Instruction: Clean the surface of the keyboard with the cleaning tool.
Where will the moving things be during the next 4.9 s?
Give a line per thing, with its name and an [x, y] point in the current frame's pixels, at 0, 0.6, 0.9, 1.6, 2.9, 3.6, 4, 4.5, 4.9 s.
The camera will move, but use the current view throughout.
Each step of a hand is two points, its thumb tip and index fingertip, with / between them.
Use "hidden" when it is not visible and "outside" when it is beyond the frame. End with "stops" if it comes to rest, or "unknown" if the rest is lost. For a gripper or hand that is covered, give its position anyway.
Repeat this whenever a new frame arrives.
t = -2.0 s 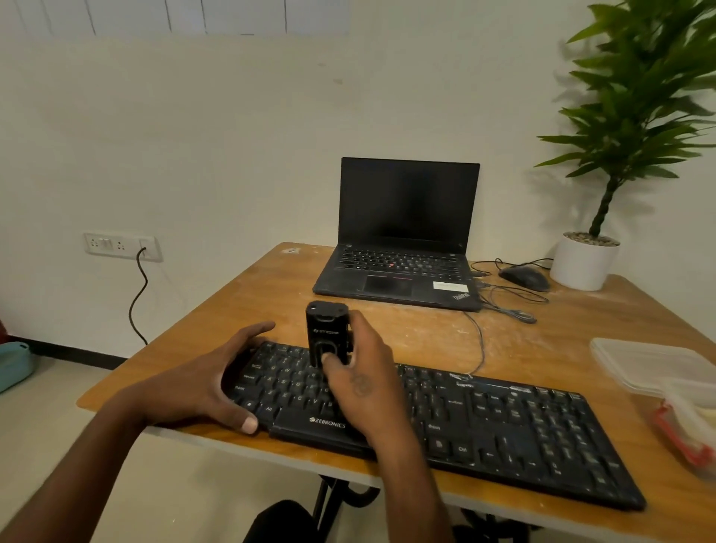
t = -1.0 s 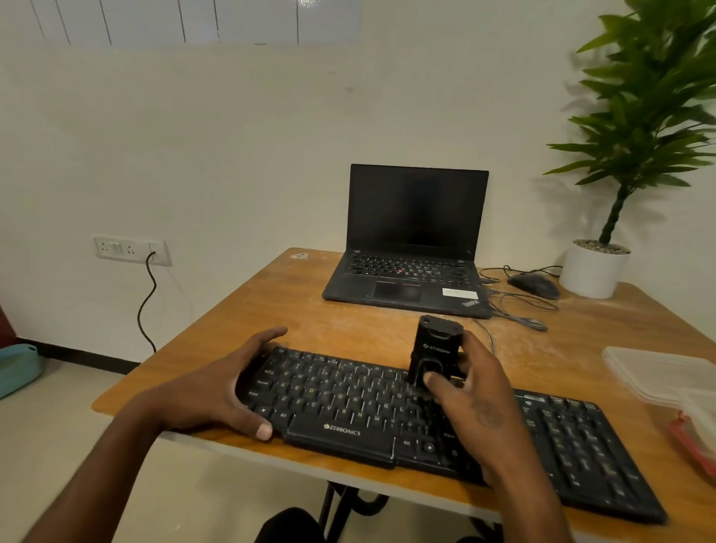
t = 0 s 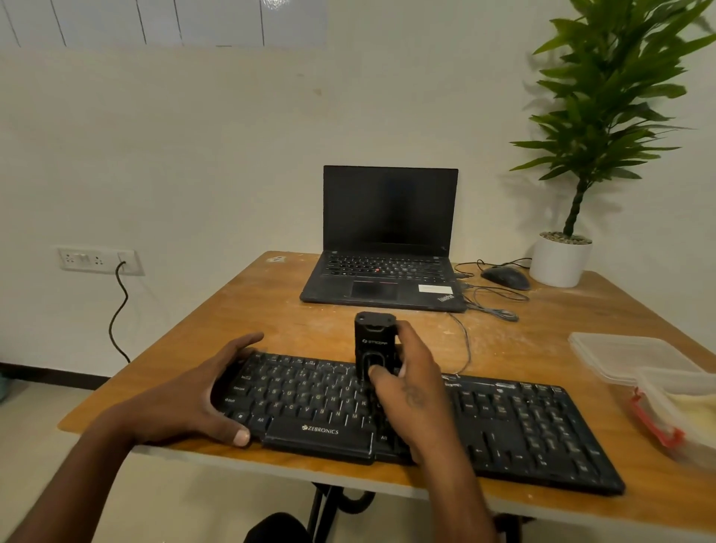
black handheld cleaning brush: [376, 346] [383, 343] [449, 352] [440, 352] [483, 363] [510, 359] [486, 360] [488, 360] [392, 351]
right hand: [375, 370]/[370, 327] [382, 367]/[376, 324] [441, 372]/[446, 324] [433, 371]/[440, 325] [478, 390]/[472, 335] [502, 384]/[501, 334] [478, 381]/[475, 334] [480, 382]/[479, 333] [390, 373]/[380, 330]

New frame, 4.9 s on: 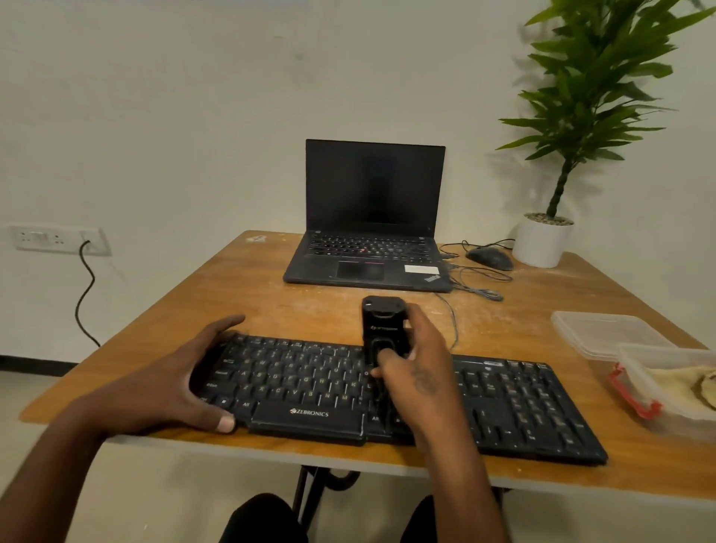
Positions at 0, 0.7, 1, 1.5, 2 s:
black handheld cleaning brush: [385, 331] [312, 319] [398, 324] [371, 324] [412, 331]
right hand: [382, 353]/[374, 310] [311, 337]/[299, 297] [393, 341]/[389, 297] [366, 345]/[359, 299] [407, 352]/[403, 306]

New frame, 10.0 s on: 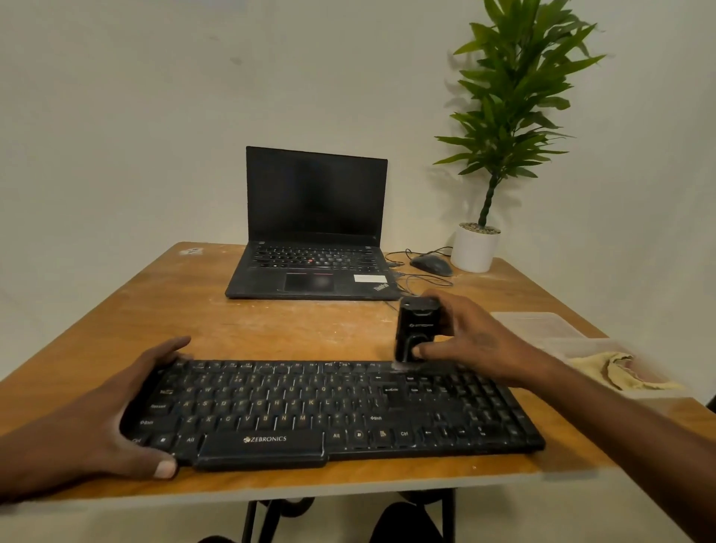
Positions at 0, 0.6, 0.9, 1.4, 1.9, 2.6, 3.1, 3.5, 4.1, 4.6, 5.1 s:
black handheld cleaning brush: [416, 329] [402, 333] [420, 333] [408, 331] [333, 329] [321, 331] [297, 334] [351, 330] [289, 330] [211, 329] [251, 329]
right hand: [416, 348]/[408, 304] [403, 351]/[393, 308] [416, 352]/[411, 307] [407, 351]/[398, 309] [334, 349]/[326, 306] [320, 351]/[313, 306] [297, 355]/[288, 309] [348, 352]/[342, 302] [286, 350]/[279, 306] [206, 351]/[202, 309] [249, 352]/[245, 303]

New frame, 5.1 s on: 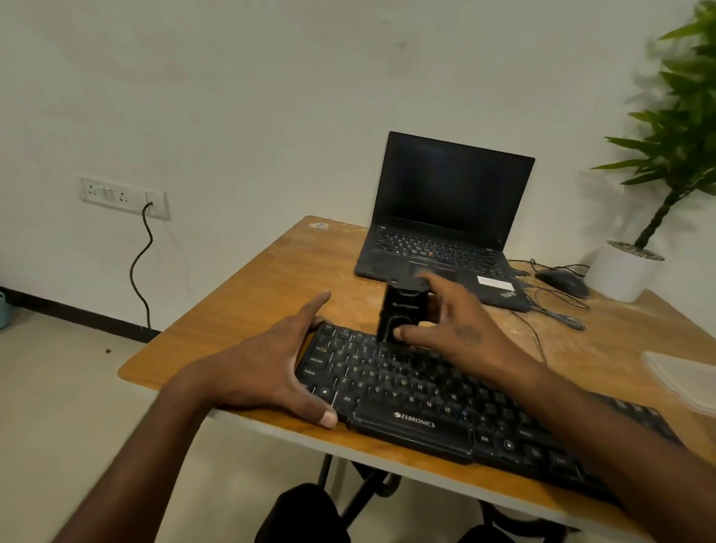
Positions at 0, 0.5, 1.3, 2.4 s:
black handheld cleaning brush: [403, 311] [385, 305] [452, 317] [401, 311]
right hand: [399, 332]/[399, 284] [381, 327]/[379, 287] [445, 340]/[443, 288] [402, 331]/[400, 292]

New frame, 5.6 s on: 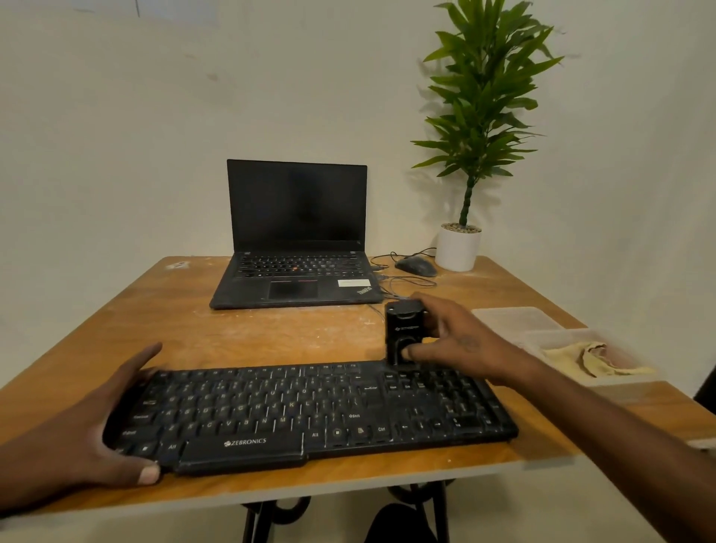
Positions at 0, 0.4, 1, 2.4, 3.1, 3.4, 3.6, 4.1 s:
black handheld cleaning brush: [404, 331] [433, 330] [366, 331] [155, 340] [123, 384] [170, 331] [130, 375] [159, 335]
right hand: [404, 349]/[393, 309] [426, 348]/[419, 309] [364, 349]/[354, 305] [149, 359]/[150, 322] [116, 412]/[111, 361] [160, 354]/[161, 311] [121, 403]/[121, 349] [150, 360]/[150, 317]

